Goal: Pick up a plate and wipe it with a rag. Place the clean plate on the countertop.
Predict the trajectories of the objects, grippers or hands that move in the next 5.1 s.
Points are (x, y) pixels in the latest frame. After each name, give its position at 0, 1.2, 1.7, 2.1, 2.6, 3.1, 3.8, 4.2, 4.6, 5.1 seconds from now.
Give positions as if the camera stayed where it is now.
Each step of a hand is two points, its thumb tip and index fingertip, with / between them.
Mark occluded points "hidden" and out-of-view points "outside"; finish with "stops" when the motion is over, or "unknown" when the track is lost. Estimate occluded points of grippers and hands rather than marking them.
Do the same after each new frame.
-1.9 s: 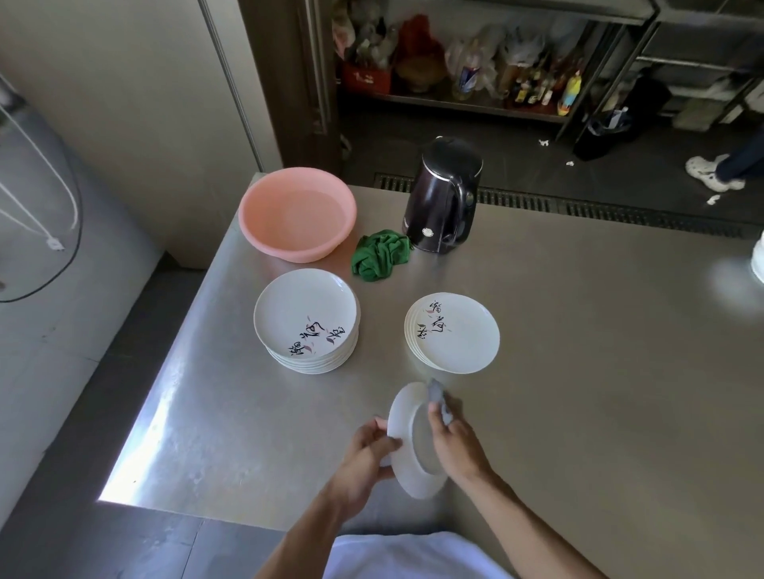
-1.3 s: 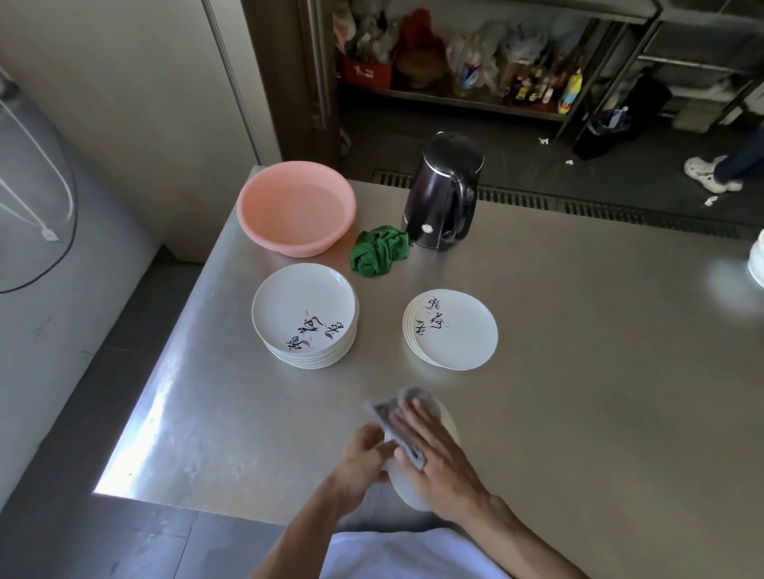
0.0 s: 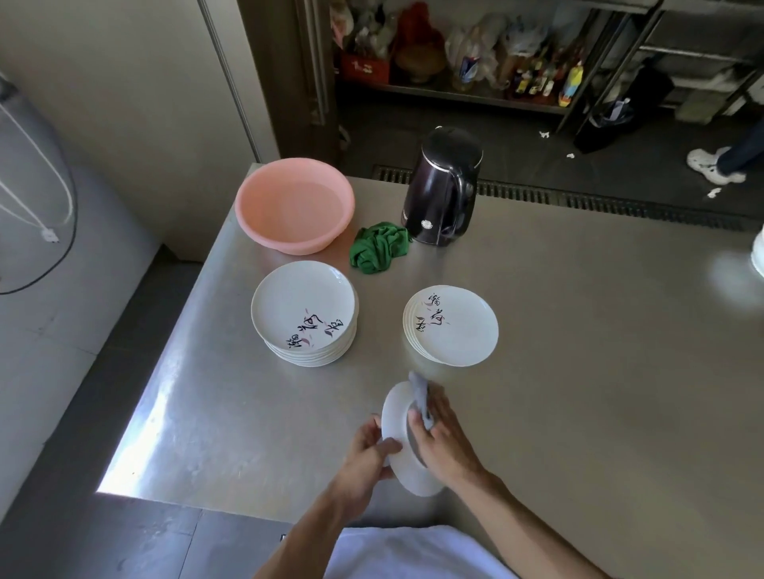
gray rag: (420, 394) (436, 386) (424, 406) (448, 396) (480, 398) (413, 398) (453, 381) (453, 412) (453, 411) (431, 398)
white plate with calligraphy: (413, 438) (424, 441) (398, 416) (413, 409) (420, 429) (407, 396) (432, 336) (446, 328) (455, 324) (456, 324)
left hand: (404, 445)/(400, 436) (404, 441)/(411, 431) (385, 412)/(390, 409) (376, 390)/(375, 386) (377, 418)/(388, 403) (365, 396)/(375, 376) (396, 348)/(395, 327) (419, 344)/(412, 343) (433, 352)/(435, 344) (422, 319)/(429, 303)
right hand: (416, 405)/(424, 372) (429, 395)/(425, 369) (415, 423)/(421, 388) (440, 391)/(435, 401) (471, 403)/(469, 402) (413, 436)/(413, 405) (455, 397)/(448, 384) (468, 404)/(459, 415) (465, 399)/(465, 422) (443, 374)/(431, 379)

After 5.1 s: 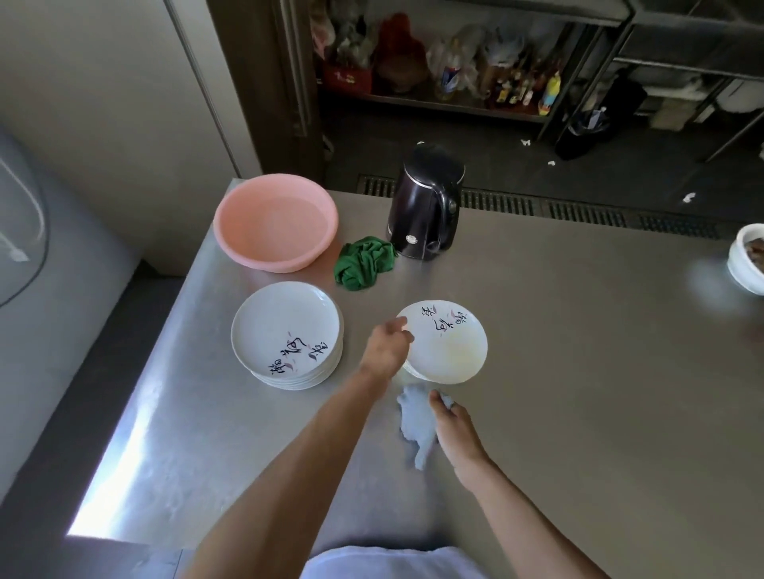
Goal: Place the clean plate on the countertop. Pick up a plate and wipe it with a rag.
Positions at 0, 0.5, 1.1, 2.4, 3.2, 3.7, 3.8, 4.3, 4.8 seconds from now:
gray rag: (418, 420) (346, 351) (395, 322) (411, 440) (415, 432) (418, 431) (376, 434) (383, 436) (422, 428)
white plate with calligraphy: (285, 330) (287, 330) (333, 344) (398, 461) (414, 469) (412, 474) (417, 471) (415, 473) (401, 456)
left hand: (406, 339)/(413, 322) (243, 350)/(251, 342) (280, 349)/(283, 336) (355, 448)/(374, 427) (377, 470)/(389, 450) (378, 479)/(394, 449) (382, 472)/(392, 462) (383, 473)/(375, 459) (372, 480)/(383, 448)
right hand: (429, 395)/(418, 401) (345, 327)/(338, 338) (386, 328)/(390, 311) (400, 461)/(401, 433) (402, 452)/(409, 426) (400, 442)/(410, 421) (378, 457)/(377, 428) (382, 447)/(384, 422) (402, 438)/(412, 421)

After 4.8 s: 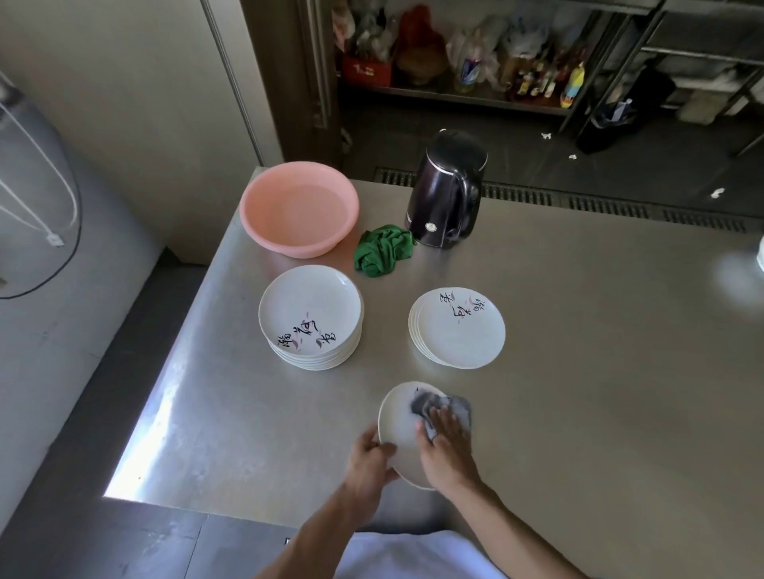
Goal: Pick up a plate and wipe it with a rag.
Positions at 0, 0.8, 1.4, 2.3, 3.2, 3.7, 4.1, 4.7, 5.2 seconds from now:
gray rag: (441, 411) (442, 413) (392, 415) (421, 405) (436, 401) (423, 415) (423, 414) (462, 403) (427, 411)
white plate with calligraphy: (420, 436) (421, 439) (434, 449) (425, 438) (419, 430) (407, 427) (397, 398) (416, 440) (416, 443)
left hand: (392, 456)/(403, 426) (389, 455)/(401, 432) (400, 454)/(413, 446) (394, 452)/(408, 431) (388, 449)/(398, 429) (375, 422)/(381, 405) (367, 392)/(375, 397) (383, 423)/(383, 435) (387, 426)/(399, 431)
right hand: (421, 419)/(431, 404) (420, 418)/(432, 403) (392, 439)/(392, 410) (414, 424)/(420, 404) (423, 412)/(428, 396) (411, 435)/(417, 414) (416, 423)/(418, 423) (448, 406)/(450, 401) (422, 428)/(436, 398)

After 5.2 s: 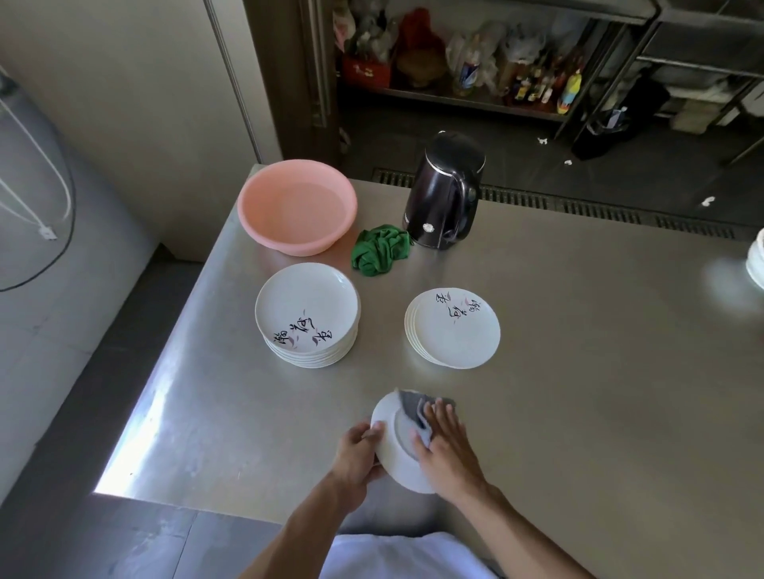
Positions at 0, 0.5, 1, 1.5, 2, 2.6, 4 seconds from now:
gray rag: (421, 411) (421, 401) (386, 416) (422, 394) (407, 389) (433, 383) (377, 419)
white plate with calligraphy: (411, 442) (409, 444) (413, 445) (406, 442) (404, 439) (404, 422) (412, 443)
left hand: (382, 424)/(393, 430) (392, 434)/(395, 419) (395, 437)/(398, 434) (383, 431)/(391, 418) (397, 429)/(400, 415) (396, 430)/(396, 419) (386, 439)/(395, 433)
right hand: (416, 427)/(431, 397) (417, 407)/(414, 385) (392, 428)/(387, 394) (423, 399)/(425, 382) (404, 401)/(403, 382) (428, 395)/(434, 387) (388, 434)/(387, 400)

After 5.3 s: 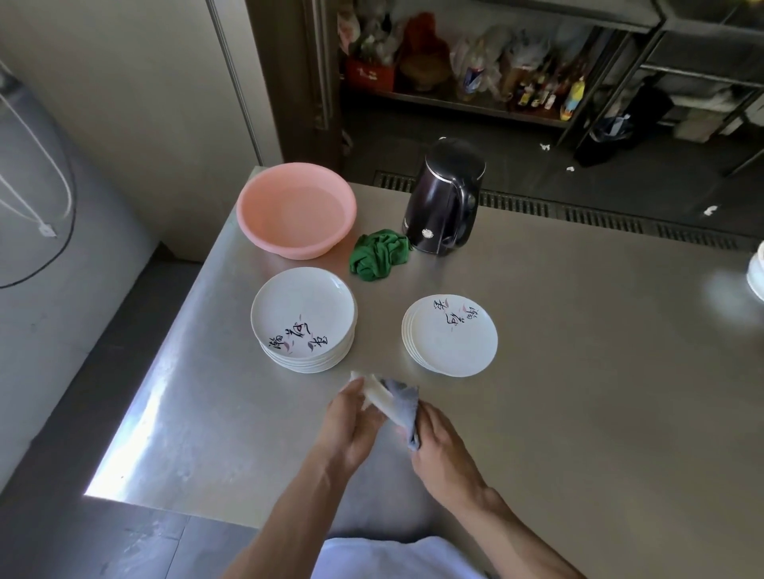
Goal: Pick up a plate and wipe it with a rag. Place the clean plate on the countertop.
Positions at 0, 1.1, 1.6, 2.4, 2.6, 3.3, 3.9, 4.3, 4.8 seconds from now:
gray rag: (403, 406) (406, 417) (408, 409) (459, 437) (460, 436) (394, 390) (347, 360) (399, 390) (420, 368)
white plate with calligraphy: (382, 398) (408, 414) (404, 382) (445, 342) (451, 337) (457, 332) stops
left hand: (366, 380)/(382, 380) (363, 403)/(385, 401) (356, 381)/(375, 372) (413, 364)/(411, 345) (429, 364)/(426, 342) (386, 352)/(387, 363) (377, 342)/(361, 347) (370, 329)/(366, 323) (396, 368)/(390, 332)
right hand: (410, 417)/(404, 411) (405, 435)/(400, 399) (409, 441)/(399, 408) (461, 425)/(455, 420) (458, 426)/(453, 419) (402, 372)/(388, 363) (373, 396)/(363, 339) (401, 348)/(396, 340) (431, 332)/(425, 318)

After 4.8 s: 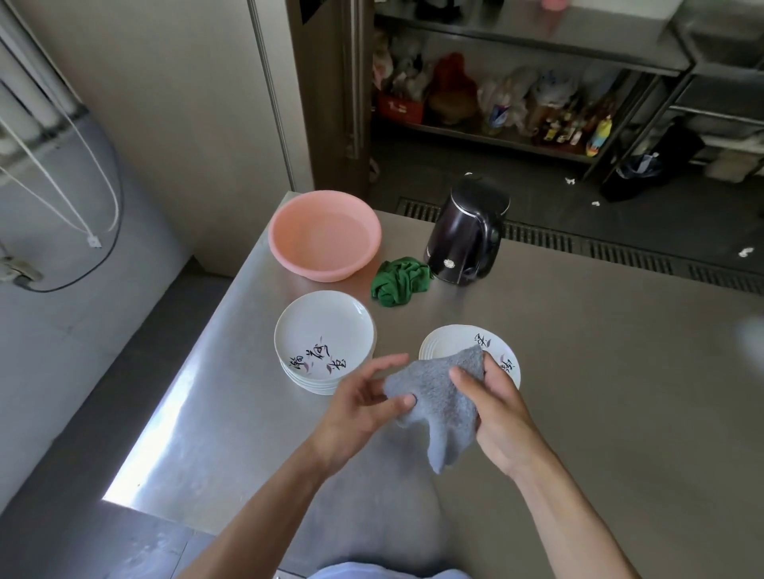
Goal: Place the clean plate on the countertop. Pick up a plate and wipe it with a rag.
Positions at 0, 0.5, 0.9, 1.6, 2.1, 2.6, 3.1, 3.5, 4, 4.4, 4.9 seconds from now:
gray rag: (437, 400) (416, 393) (419, 401) (400, 373) (376, 353) (430, 369) (461, 479) (433, 481) (435, 472) (432, 461) (474, 465)
white plate with calligraphy: (325, 335) (325, 335) (325, 335) (328, 334) (327, 338) (398, 402) (427, 477) (435, 476) (434, 486) (440, 497) (436, 485)
left hand: (413, 398)/(409, 361) (376, 374)/(385, 359) (386, 362)/(376, 373) (285, 336)/(273, 324) (273, 326)/(280, 325) (356, 365)/(374, 362) (389, 439)/(407, 437) (391, 447)/(408, 446) (392, 453)/(410, 450) (399, 462)/(416, 452) (401, 461)/(409, 455)
right hand: (450, 365)/(444, 350) (439, 406)/(441, 405) (448, 371)/(421, 367) (404, 355)/(398, 361) (380, 335)/(370, 341) (418, 395)/(429, 362) (438, 503)/(439, 466) (423, 518)/(415, 478) (427, 513)/(417, 473) (415, 492)/(420, 445) (445, 468)/(458, 442)

